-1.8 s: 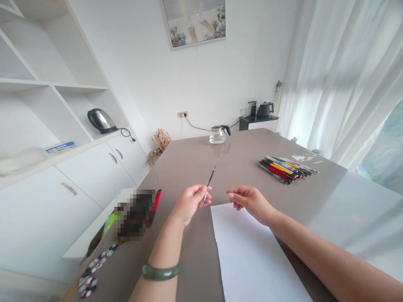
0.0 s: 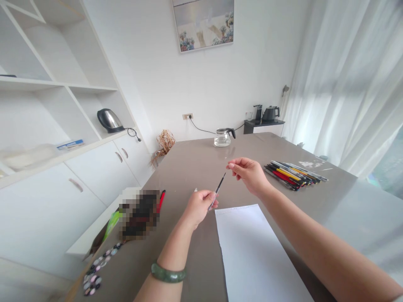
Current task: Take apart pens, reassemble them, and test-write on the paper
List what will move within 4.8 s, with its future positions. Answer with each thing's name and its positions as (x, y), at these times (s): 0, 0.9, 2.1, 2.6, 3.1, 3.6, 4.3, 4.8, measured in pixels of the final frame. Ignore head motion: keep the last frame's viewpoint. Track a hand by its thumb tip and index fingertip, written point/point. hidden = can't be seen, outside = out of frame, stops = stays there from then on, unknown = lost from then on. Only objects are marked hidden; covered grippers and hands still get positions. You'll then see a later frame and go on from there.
clear pen with black refill: (217, 191) (217, 192) (180, 174) (210, 185) (222, 191) (221, 192) (218, 193) (218, 192)
translucent pen grip section: hidden hidden (193, 194) (237, 157) (240, 157) (235, 163) (225, 176) (225, 177)
left hand: (216, 193)/(219, 197) (216, 193)/(219, 197) (181, 179)/(185, 178) (210, 187)/(214, 190) (220, 193)/(225, 196) (221, 193)/(224, 197) (219, 192)/(221, 195) (218, 192)/(220, 196)
right hand: (231, 165)/(230, 165) (228, 171)/(226, 170) (191, 197)/(197, 195) (239, 161)/(237, 162) (241, 160)/(240, 160) (236, 165)/(235, 166) (227, 179)/(227, 180) (227, 180)/(223, 178)

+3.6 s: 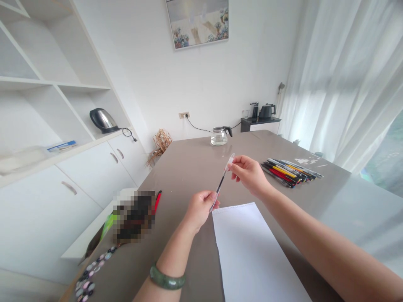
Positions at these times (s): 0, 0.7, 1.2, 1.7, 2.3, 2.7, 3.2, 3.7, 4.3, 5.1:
translucent pen grip section: (230, 162) (221, 176) (221, 177) (220, 178) (221, 181) (220, 182) (222, 182) (222, 182) (221, 183) (220, 185)
right hand: (232, 164)/(231, 165) (223, 179)/(222, 179) (222, 179)/(219, 178) (227, 172)/(223, 173) (227, 173)/(230, 180) (227, 173)/(228, 179) (227, 173)/(230, 179) (227, 174)/(229, 181) (227, 175)/(225, 180) (223, 177)/(222, 181)

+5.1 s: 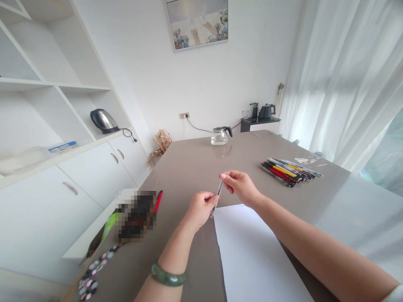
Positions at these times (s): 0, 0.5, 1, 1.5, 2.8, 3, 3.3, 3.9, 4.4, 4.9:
clear pen with black refill: (217, 197) (201, 185) (241, 165) (256, 170) (247, 191) (250, 195) stops
left hand: (219, 196)/(219, 200) (206, 187)/(208, 186) (274, 291)/(272, 251) outside/(279, 259) outside/(279, 259) outside/(261, 239) (256, 275)/(234, 223) stops
right hand: (224, 176)/(222, 180) (215, 189)/(214, 191) (248, 155)/(245, 156) (269, 147)/(266, 162) (236, 196)/(240, 195) (238, 200)/(236, 200) (239, 204)/(236, 207) stops

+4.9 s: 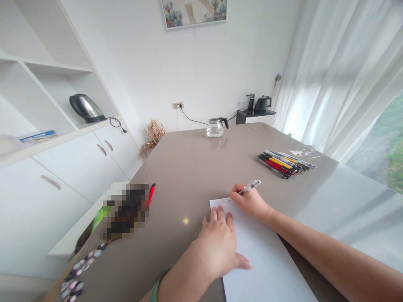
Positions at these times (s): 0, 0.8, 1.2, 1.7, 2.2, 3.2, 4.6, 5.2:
clear pen with black refill: (246, 190) (267, 171) (298, 167) (302, 160) (301, 154) (283, 157) hidden hidden
red pen: (150, 195) (150, 195) (150, 195) (150, 195) (150, 195) (150, 195) (149, 192) (169, 195)
left hand: (255, 268)/(231, 216) (256, 268)/(232, 214) (256, 267)/(232, 214) (250, 267)/(231, 215) (251, 265)/(231, 214) (249, 267)/(231, 214) (167, 188)/(161, 194) (172, 196)/(170, 197)
right hand: (235, 195)/(234, 200) (272, 158)/(266, 157) (323, 149)/(318, 163) (326, 147)/(312, 152) (296, 156)/(297, 156) (291, 160)/(292, 161) (254, 208)/(253, 203) (254, 209)/(252, 203)

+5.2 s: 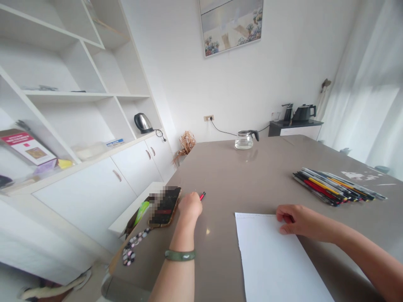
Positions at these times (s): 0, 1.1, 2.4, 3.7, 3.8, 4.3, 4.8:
red pen: (198, 200) (253, 197) (258, 199) stops
left hand: (202, 201)/(199, 202) (237, 192)/(240, 184) (233, 191)/(236, 188) stops
right hand: (285, 231)/(283, 225) (271, 207)/(265, 220) (274, 208)/(269, 219) stops

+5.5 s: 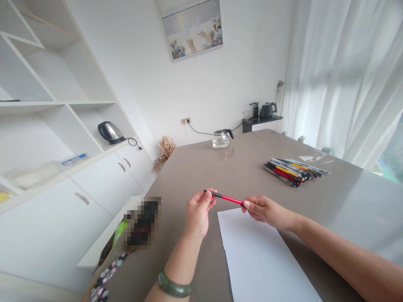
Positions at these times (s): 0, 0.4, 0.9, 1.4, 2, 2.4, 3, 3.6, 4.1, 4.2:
red pen: (229, 199) (229, 199) (229, 199) (229, 198) (229, 199) (228, 200) (229, 206) (232, 224) (231, 227) (231, 227)
black pen grip section: (214, 194) (214, 194) (214, 193) (214, 192) (214, 193) (211, 193) (215, 190) (238, 195) (248, 188) (249, 185)
left hand: (210, 193)/(212, 191) (209, 193)/(212, 190) (209, 193)/(211, 190) (209, 194)/(210, 189) (209, 193)/(211, 189) (203, 190)/(207, 191) (212, 193)/(216, 190) (238, 212)/(242, 205) (239, 215)/(243, 212) (238, 215)/(242, 212)
right hand: (247, 202)/(247, 215) (247, 203)/(247, 216) (247, 203)/(247, 216) (247, 202)/(246, 215) (247, 202)/(247, 215) (247, 205)/(245, 217) (239, 218)/(238, 224) (243, 198)/(241, 204) (249, 191)/(250, 198) (252, 189)/(253, 195)

